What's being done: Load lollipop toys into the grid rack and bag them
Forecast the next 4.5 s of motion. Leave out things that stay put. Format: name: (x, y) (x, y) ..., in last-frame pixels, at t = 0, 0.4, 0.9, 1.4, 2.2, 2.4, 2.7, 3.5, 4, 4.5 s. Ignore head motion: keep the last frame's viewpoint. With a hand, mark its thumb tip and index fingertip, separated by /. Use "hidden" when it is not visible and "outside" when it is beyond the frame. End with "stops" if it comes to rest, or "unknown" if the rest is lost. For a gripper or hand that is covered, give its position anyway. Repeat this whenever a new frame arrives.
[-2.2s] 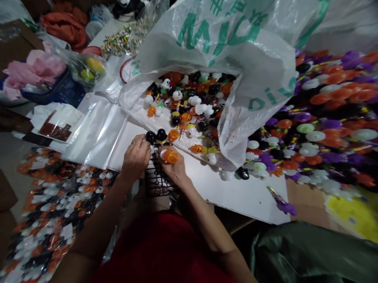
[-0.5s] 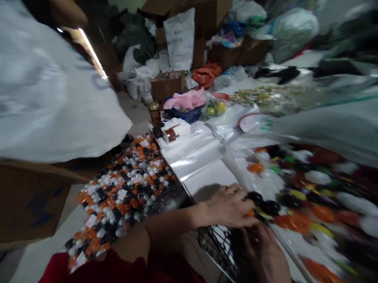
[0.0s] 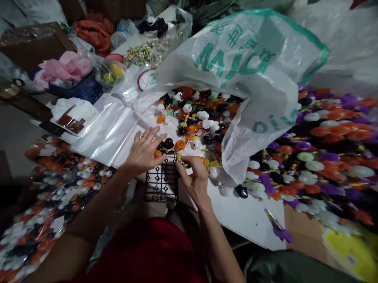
black plastic grid rack: (161, 178) (162, 181) (161, 177) (157, 178) (160, 168) (159, 168) (158, 174) (154, 173) (157, 167) (156, 169)
orange pumpkin lollipop toy: (157, 154) hidden hidden hidden hidden hidden (145, 146) stops
white ghost lollipop toy: (196, 144) (196, 144) (182, 151) (170, 158) (161, 145) hidden hidden hidden hidden hidden
black lollipop toy: hidden hidden hidden hidden hidden (172, 157) (163, 152) hidden hidden hidden
orange pumpkin lollipop toy: hidden hidden hidden hidden hidden hidden hidden (184, 155) (168, 141) (164, 144)
white ghost lollipop toy: hidden hidden hidden hidden hidden (204, 127) (204, 127) (204, 127) (204, 127) (209, 113)
left hand: (162, 155)/(163, 138) (165, 159)/(167, 147) (161, 152)/(162, 151) (159, 151)/(159, 151) (164, 148)/(161, 138) (168, 145)/(171, 132) (166, 153)/(173, 140) (163, 147)/(166, 143) (167, 137)/(166, 137) (171, 144)/(171, 143)
right hand: (177, 164)/(176, 162) (164, 158)/(161, 156) (187, 143)/(190, 136) (163, 161)/(161, 159) (185, 121)/(182, 120) (188, 152)/(183, 151) (168, 154)/(166, 148) (165, 156)/(165, 156) (166, 149)/(163, 145) (199, 134)/(195, 125)

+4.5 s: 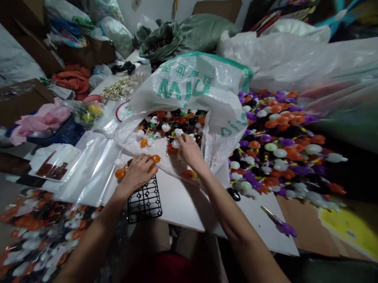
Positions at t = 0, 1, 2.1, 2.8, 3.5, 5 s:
black plastic grid rack: (144, 198) (146, 199) (150, 199) (153, 201) (155, 198) (148, 201)
orange pumpkin lollipop toy: (148, 169) (137, 178) stops
white ghost lollipop toy: (178, 134) (144, 192) (129, 199) hidden hidden hidden
white ghost lollipop toy: hidden (180, 163) (180, 163) (180, 163) (182, 168) (158, 189)
left hand: (155, 167)/(155, 166) (132, 164)/(134, 160) (133, 181)/(130, 167) (135, 183)/(129, 167) (137, 181)/(135, 168) (138, 184)/(136, 173)
right hand: (179, 151)/(174, 144) (138, 195)/(136, 192) (137, 198)/(133, 194) (137, 199)/(137, 195) (181, 176)/(180, 176) (149, 192)/(147, 189)

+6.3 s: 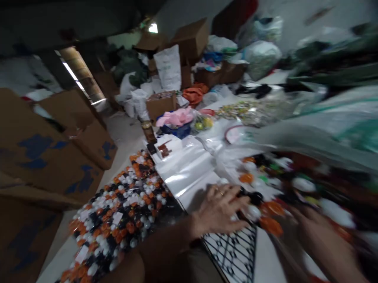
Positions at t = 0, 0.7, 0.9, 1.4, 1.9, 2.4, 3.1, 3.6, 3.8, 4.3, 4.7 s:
black plastic grid rack: (232, 245) (240, 245) (243, 250) (238, 241) (237, 242) (235, 244) (235, 242) (241, 243) (241, 240) (230, 237) (233, 239)
white ghost lollipop toy: hidden hidden (238, 225) hidden hidden hidden hidden hidden (241, 215) stops
black lollipop toy: hidden (290, 250) (244, 226) hidden hidden hidden hidden hidden hidden hidden hidden
black lollipop toy: hidden (324, 238) (324, 238) (317, 225) (318, 252) (312, 259) (246, 231) (256, 228) (261, 226) stops
orange pumpkin lollipop toy: outside outside outside outside outside outside outside (311, 282) (269, 247) (248, 226) (262, 218)
left hand: (247, 224)/(243, 198) (239, 212)/(244, 201) (245, 229)/(247, 209) (242, 219)/(241, 212) (241, 217)/(239, 210) (239, 217)/(239, 212) (242, 220)/(237, 213) (252, 220)/(242, 204) (227, 176)/(226, 169) (258, 224)/(270, 215) (260, 232)/(273, 226)

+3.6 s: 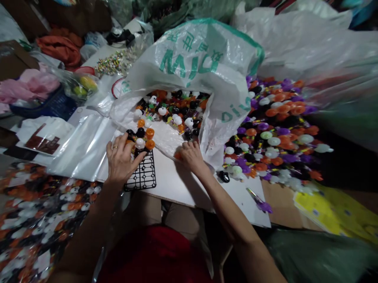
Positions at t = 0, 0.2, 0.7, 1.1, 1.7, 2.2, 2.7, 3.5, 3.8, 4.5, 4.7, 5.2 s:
black plastic grid rack: (140, 168) (140, 166) (139, 169) (144, 168) (140, 165) (137, 166) (136, 167) (150, 168) stops
orange pumpkin lollipop toy: (179, 156) (164, 155) (151, 153) (152, 142) (164, 136) stops
white ghost lollipop toy: (162, 111) (162, 111) (162, 111) (162, 111) (159, 111) (165, 148) (154, 147) (161, 146) stops
white ghost lollipop toy: hidden hidden hidden hidden hidden hidden hidden hidden hidden (124, 161) (128, 164) (134, 157)
black lollipop toy: hidden hidden hidden hidden hidden hidden hidden hidden (169, 121) (168, 166) (165, 165) (147, 168)
left hand: (144, 148)/(137, 142) (109, 128)/(107, 121) (149, 148)/(153, 137) (152, 152)/(156, 142) (145, 146)/(148, 132) (144, 148)/(147, 134) (143, 147)/(146, 134) (166, 142)/(169, 134) (153, 111)/(151, 108) (134, 163)/(131, 163) (136, 163)/(134, 163) (136, 165)/(133, 160)
right hand: (184, 151)/(182, 151) (174, 153)/(170, 151) (167, 158)/(164, 158) (154, 155)/(153, 153) (166, 112)/(164, 109) (170, 148)/(170, 146) (148, 153)/(148, 154) (178, 134)/(175, 131) (175, 132)/(176, 133) (153, 172)/(154, 171) (155, 175)/(156, 174) (162, 175)/(161, 174)

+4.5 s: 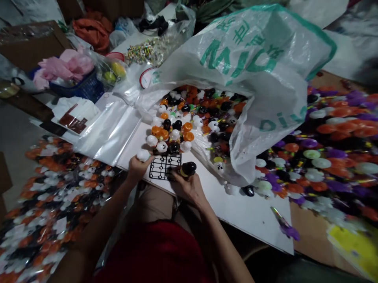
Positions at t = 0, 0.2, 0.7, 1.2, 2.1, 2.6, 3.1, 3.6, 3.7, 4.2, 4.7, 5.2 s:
black plastic grid rack: (165, 163) (164, 165) (166, 163) (171, 167) (173, 167) (174, 167) (169, 167) (171, 168) (172, 164) (171, 167) (169, 167) (172, 165)
white ghost lollipop toy: (143, 156) (146, 159) (153, 154) (157, 161) hidden hidden hidden hidden hidden hidden hidden hidden
black lollipop toy: (189, 168) (185, 167) (165, 167) (164, 161) hidden hidden hidden hidden hidden hidden hidden hidden
black lollipop toy: hidden hidden hidden hidden (212, 147) (208, 146) (178, 162) (174, 158) (173, 155) hidden hidden hidden
white ghost lollipop toy: hidden hidden hidden hidden hidden hidden hidden hidden hidden (195, 159) (167, 147) hidden
black lollipop toy: hidden hidden hidden hidden hidden hidden hidden (219, 138) (219, 138) (219, 138) (219, 138) (217, 146)
left hand: (153, 159)/(150, 159) (154, 159)/(151, 159) (155, 162)/(152, 156) (155, 157)/(161, 140) (163, 157)/(164, 151) (163, 155)/(165, 150) (163, 157)/(163, 152) (169, 158)/(163, 150) (170, 157)/(163, 148) (169, 147)/(171, 138) (174, 157)/(174, 153) (173, 154)/(173, 150)
right hand: (173, 172)/(173, 170) (175, 176)/(174, 174) (180, 177)/(179, 175) (167, 161)/(165, 158) (202, 163)/(196, 162) (200, 159)/(209, 148) (169, 166)/(167, 162) (180, 161)/(177, 161) (205, 151)/(202, 149) (202, 159)/(200, 156) (175, 161)/(171, 158) (211, 148)/(211, 143)

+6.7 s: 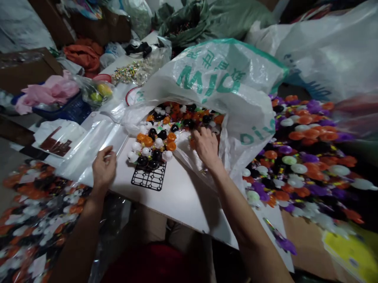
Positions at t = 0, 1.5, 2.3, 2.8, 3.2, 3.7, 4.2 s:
black plastic grid rack: (149, 172) (156, 178) (155, 178) (156, 177) (153, 180) (157, 181) (153, 190)
white ghost lollipop toy: (132, 156) (132, 156) (132, 156) (132, 156) (132, 156) (132, 156) (138, 176)
black lollipop toy: hidden hidden hidden hidden hidden (173, 174) (167, 184)
left hand: (116, 155)/(113, 147) (145, 174)/(143, 170) (145, 175)/(143, 174) (145, 173)/(144, 172) (145, 174)/(144, 173) (147, 178)/(145, 175) (147, 174)/(144, 157)
right hand: (197, 136)/(194, 134) (203, 163)/(204, 161) (155, 175)/(152, 174) (184, 159)/(180, 160) (140, 168)/(137, 170) (179, 188)/(177, 185) (157, 187)/(158, 181)

